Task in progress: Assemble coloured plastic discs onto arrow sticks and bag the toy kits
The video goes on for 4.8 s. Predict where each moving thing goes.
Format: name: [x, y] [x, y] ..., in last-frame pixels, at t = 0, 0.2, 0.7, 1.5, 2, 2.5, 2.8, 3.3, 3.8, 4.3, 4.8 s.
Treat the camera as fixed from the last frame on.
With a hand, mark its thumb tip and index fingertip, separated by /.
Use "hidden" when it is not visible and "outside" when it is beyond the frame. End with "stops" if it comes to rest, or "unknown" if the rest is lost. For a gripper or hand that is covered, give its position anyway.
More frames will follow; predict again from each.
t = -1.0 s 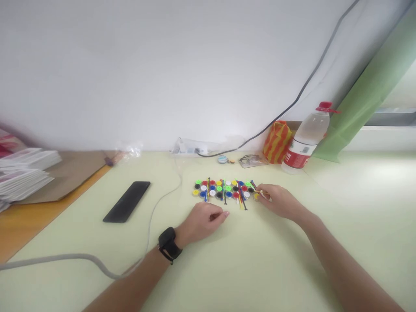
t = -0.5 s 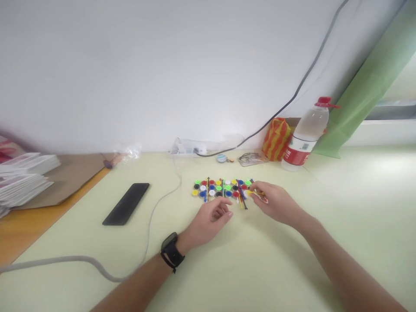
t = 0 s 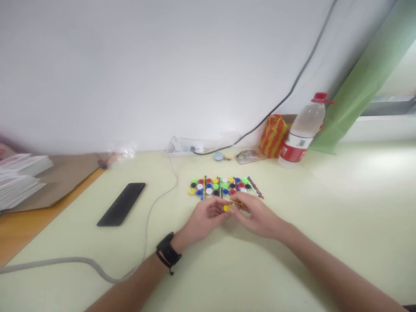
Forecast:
yellow plastic disc: [226, 208] [222, 203] [221, 202] [225, 209] [224, 213] [225, 216] [227, 209] [222, 200] [225, 206] stops
yellow arrow stick: [235, 203] [232, 195] [223, 198] [229, 209] [228, 212] [227, 217] [226, 213] [223, 197] [226, 209] [223, 208] [226, 204]
left hand: [232, 215]/[232, 207] [229, 211]/[225, 203] [228, 209]/[224, 199] [226, 213]/[228, 208] [226, 217]/[231, 213] [231, 222]/[231, 220] [228, 210]/[230, 207] [221, 200]/[220, 196] [225, 205]/[225, 201] [221, 201]/[222, 199] [225, 205]/[225, 202]
right hand: [234, 208]/[234, 212] [237, 199]/[229, 199] [237, 204]/[222, 194] [233, 212]/[228, 206] [234, 213]/[234, 218] [233, 212]/[236, 216] [235, 198]/[233, 197] [237, 198]/[247, 220] [228, 206]/[230, 208] [233, 211]/[229, 200] [231, 208]/[230, 207]

